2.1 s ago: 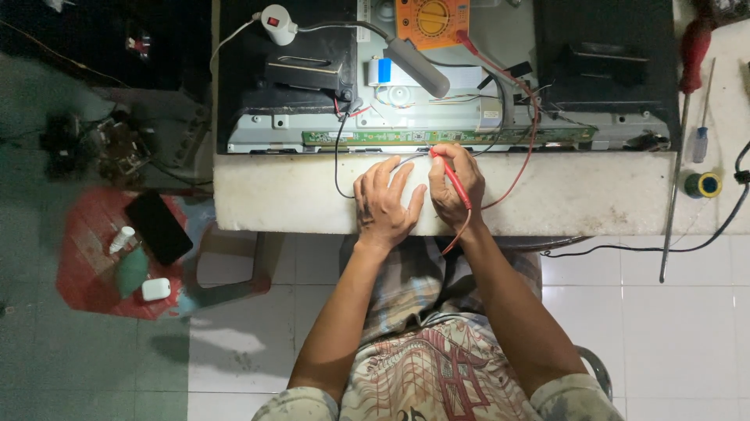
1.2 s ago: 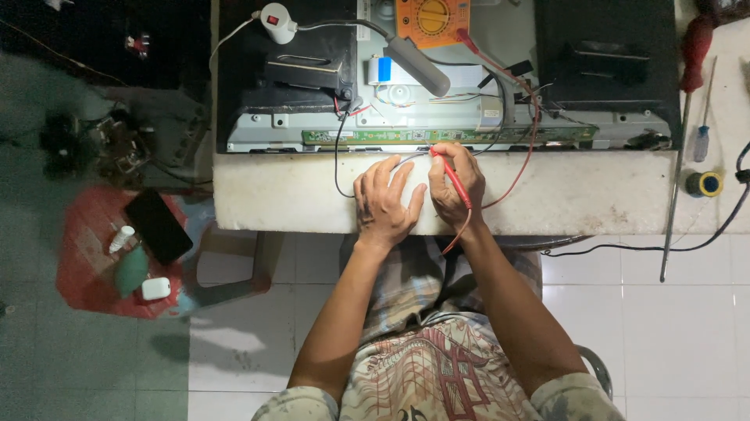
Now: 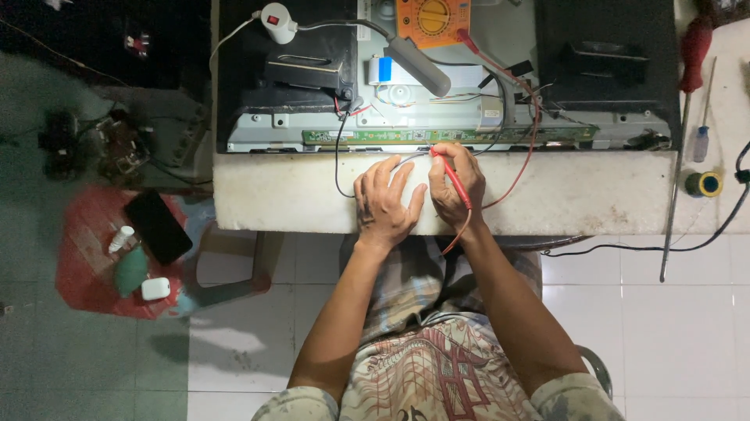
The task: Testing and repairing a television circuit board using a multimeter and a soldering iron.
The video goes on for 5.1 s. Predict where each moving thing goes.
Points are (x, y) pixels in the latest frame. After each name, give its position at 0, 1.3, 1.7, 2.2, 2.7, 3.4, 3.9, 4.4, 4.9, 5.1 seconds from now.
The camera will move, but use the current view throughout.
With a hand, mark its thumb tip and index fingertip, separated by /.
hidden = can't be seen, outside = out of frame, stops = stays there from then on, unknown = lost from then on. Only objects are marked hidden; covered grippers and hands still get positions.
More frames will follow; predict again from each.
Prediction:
red multimeter probe: (455, 178) (427, 190) (421, 186) stops
left hand: (425, 187)/(411, 166) (413, 185)/(410, 169) (409, 185)/(406, 175) stops
right hand: (438, 159)/(435, 150) (414, 169)/(409, 160) (409, 172)/(404, 166) (405, 175)/(401, 167) (406, 174)/(404, 167) (405, 175)/(403, 171) (407, 173)/(405, 171) (406, 172)/(405, 168) stops

